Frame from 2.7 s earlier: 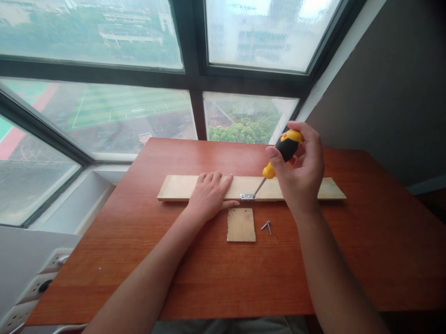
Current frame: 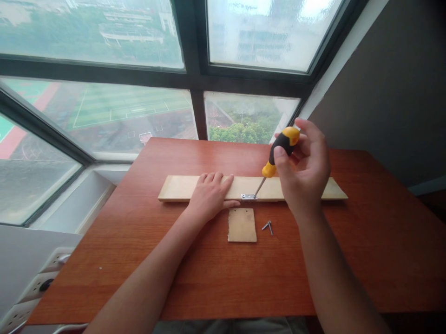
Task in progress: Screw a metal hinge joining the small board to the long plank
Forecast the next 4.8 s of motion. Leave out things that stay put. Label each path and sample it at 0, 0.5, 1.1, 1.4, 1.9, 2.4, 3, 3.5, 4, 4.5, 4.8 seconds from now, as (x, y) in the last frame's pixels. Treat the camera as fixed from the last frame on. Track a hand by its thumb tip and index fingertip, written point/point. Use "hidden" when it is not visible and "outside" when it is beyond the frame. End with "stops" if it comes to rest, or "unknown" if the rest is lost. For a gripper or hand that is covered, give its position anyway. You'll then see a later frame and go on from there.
yellow and black screwdriver: (278, 154) (280, 153) (278, 154) (280, 153) (279, 152) (279, 152) (272, 152) (268, 154) (266, 154) (260, 152) (258, 153)
right hand: (278, 153)/(297, 124) (283, 151)/(299, 123) (276, 154)/(291, 128) (284, 152)/(298, 124) (281, 152)/(302, 120) (285, 150)/(302, 121) (276, 152)/(291, 123) (269, 156)/(285, 128) (266, 157)/(277, 128) (259, 142)/(258, 130) (250, 141)/(256, 135)

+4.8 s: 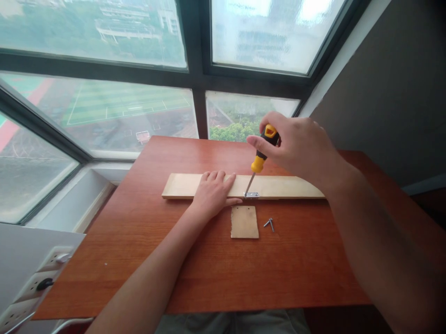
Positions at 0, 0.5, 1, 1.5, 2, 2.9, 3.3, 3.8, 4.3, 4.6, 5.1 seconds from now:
yellow and black screwdriver: (263, 151) (263, 152) (261, 151) (264, 152) (265, 153) (263, 155) (264, 155) (264, 155) (265, 154) (264, 154) (281, 150)
right hand: (256, 140)/(261, 135) (262, 142)/(260, 139) (262, 151)/(251, 140) (258, 141)/(262, 140) (262, 144)/(261, 140) (263, 154)/(257, 144) (261, 153)/(259, 145) (256, 146)/(263, 145) (259, 145)/(264, 142) (258, 148)/(264, 141) (284, 146)/(281, 135)

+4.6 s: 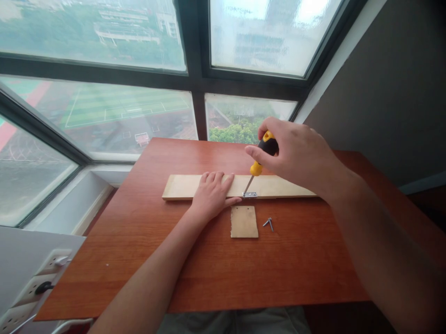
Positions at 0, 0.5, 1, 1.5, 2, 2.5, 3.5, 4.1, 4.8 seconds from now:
yellow and black screwdriver: (262, 155) (279, 150) (284, 155) (284, 154) (279, 156) stops
right hand: (257, 149)/(262, 142) (281, 147)/(278, 137) (289, 153)/(287, 143) (288, 153)/(287, 143) (274, 150)/(282, 145) (272, 148)/(277, 147) (279, 157)/(272, 147) (277, 146)/(281, 149) (275, 150)/(277, 148)

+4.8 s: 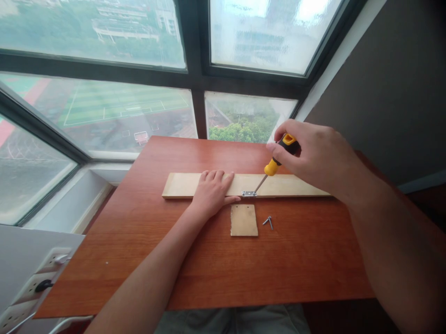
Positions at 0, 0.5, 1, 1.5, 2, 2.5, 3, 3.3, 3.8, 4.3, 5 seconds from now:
right hand: (275, 148)/(278, 146) (281, 147)/(275, 145) (280, 152)/(273, 145) (282, 155)/(272, 140) (278, 154)/(274, 142) (275, 150)/(276, 145) (274, 149)/(276, 148) (283, 157)/(272, 144) (277, 153)/(275, 144) (277, 145)/(281, 144) (285, 156)/(273, 141)

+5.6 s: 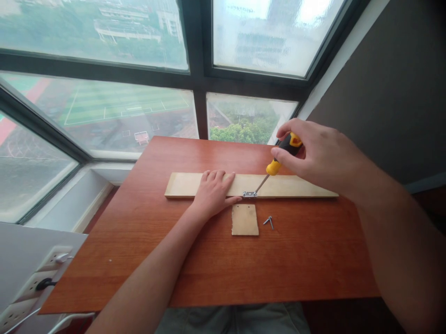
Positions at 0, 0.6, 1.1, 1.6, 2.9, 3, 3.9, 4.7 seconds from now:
yellow and black screwdriver: (281, 156) (281, 157) (282, 157) (285, 157) (285, 159) (284, 160) (271, 156) (269, 155)
right hand: (278, 151)/(279, 143) (282, 144)/(279, 145) (284, 148)/(278, 139) (290, 154)/(278, 140) (278, 154)/(283, 141) (274, 148)/(287, 142) (278, 157)/(270, 142) (270, 149)/(271, 137)

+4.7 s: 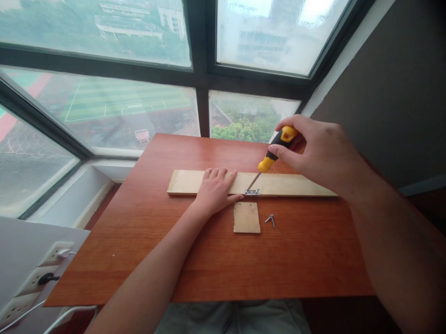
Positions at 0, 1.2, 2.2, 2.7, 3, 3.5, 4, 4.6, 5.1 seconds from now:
yellow and black screwdriver: (274, 152) (270, 156) (273, 157) (270, 158) (270, 157) (268, 156) (269, 158) (267, 158) (265, 157)
right hand: (274, 146)/(275, 134) (276, 154)/(264, 139) (267, 153)/(268, 140) (268, 150)/(266, 145) (264, 149)/(268, 148) (263, 147)/(266, 141) (269, 149)/(262, 144) (270, 163)/(255, 145) (266, 156)/(262, 143)

